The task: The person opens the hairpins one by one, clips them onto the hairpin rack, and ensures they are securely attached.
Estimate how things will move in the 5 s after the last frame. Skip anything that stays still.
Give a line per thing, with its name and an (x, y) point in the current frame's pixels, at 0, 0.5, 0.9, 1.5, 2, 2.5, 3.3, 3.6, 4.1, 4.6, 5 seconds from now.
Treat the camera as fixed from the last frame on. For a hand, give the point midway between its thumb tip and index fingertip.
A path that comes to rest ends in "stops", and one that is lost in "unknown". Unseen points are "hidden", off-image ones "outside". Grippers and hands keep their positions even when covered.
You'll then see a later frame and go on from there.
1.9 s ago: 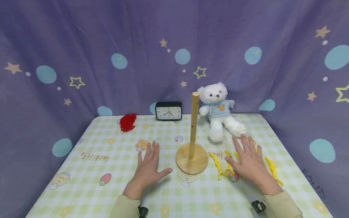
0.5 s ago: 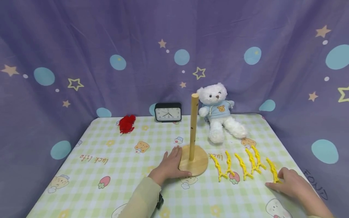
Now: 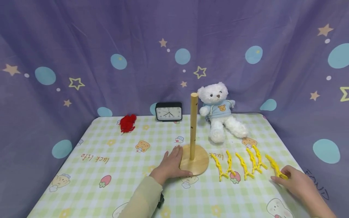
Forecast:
yellow hair clip: (275, 167) (271, 153) (251, 146) (223, 142) (205, 146) (194, 148) stops
right hand: (272, 177) (269, 161) (253, 154) (229, 148) (209, 148) (198, 149) (208, 151) (227, 151) (256, 158) (258, 160) (257, 163)

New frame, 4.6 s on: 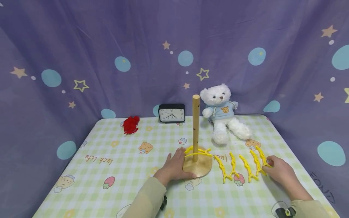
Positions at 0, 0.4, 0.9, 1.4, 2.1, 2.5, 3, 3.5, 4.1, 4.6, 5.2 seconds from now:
yellow hair clip: (262, 157) (262, 156) (263, 156) (263, 156) (244, 143) (224, 143) (205, 146) (195, 148) (197, 150) stops
right hand: (262, 163) (261, 165) (261, 168) (261, 165) (246, 149) (231, 147) (210, 147) (201, 149) (207, 150) (221, 152) (243, 156)

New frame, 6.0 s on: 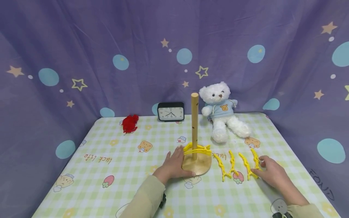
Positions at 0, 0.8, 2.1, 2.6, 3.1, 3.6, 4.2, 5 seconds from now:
yellow hair clip: (256, 159) (256, 159) (223, 140) (202, 143) (195, 145) stops
right hand: (251, 164) (252, 170) (228, 145) (208, 144) (201, 145) (206, 146) (229, 152) (242, 164)

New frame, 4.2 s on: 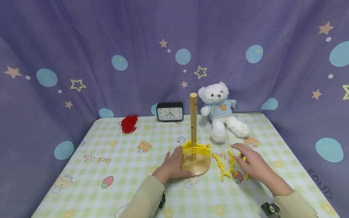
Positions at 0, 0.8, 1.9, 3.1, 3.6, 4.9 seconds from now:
yellow hair clip: (244, 161) (244, 161) (245, 163) (228, 144) (218, 140) (196, 145)
right hand: (228, 152) (240, 164) (244, 175) (237, 146) (226, 140) (205, 141)

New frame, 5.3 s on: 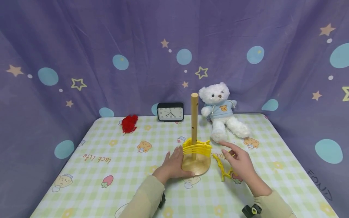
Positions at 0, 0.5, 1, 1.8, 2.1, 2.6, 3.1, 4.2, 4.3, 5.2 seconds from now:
yellow hair clip: (232, 162) (232, 162) (232, 162) (232, 162) (232, 161) (231, 158) (229, 144) (204, 138) (201, 139) (197, 143)
right hand: (217, 146) (228, 159) (228, 167) (226, 172) (227, 173) (229, 167) (233, 149) (212, 137) (209, 137) (212, 142)

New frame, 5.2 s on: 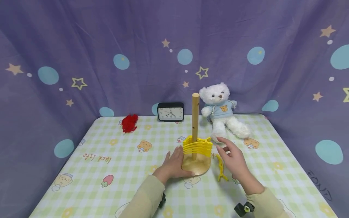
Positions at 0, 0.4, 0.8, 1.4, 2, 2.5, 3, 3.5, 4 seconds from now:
yellow hair clip: (221, 167) (221, 167) (221, 167) (220, 166) (221, 165) (220, 166) (221, 164) (226, 149) (229, 136)
right hand: (212, 142) (218, 154) (218, 165) (217, 175) (216, 179) (216, 180) (220, 175) (230, 151) (238, 138)

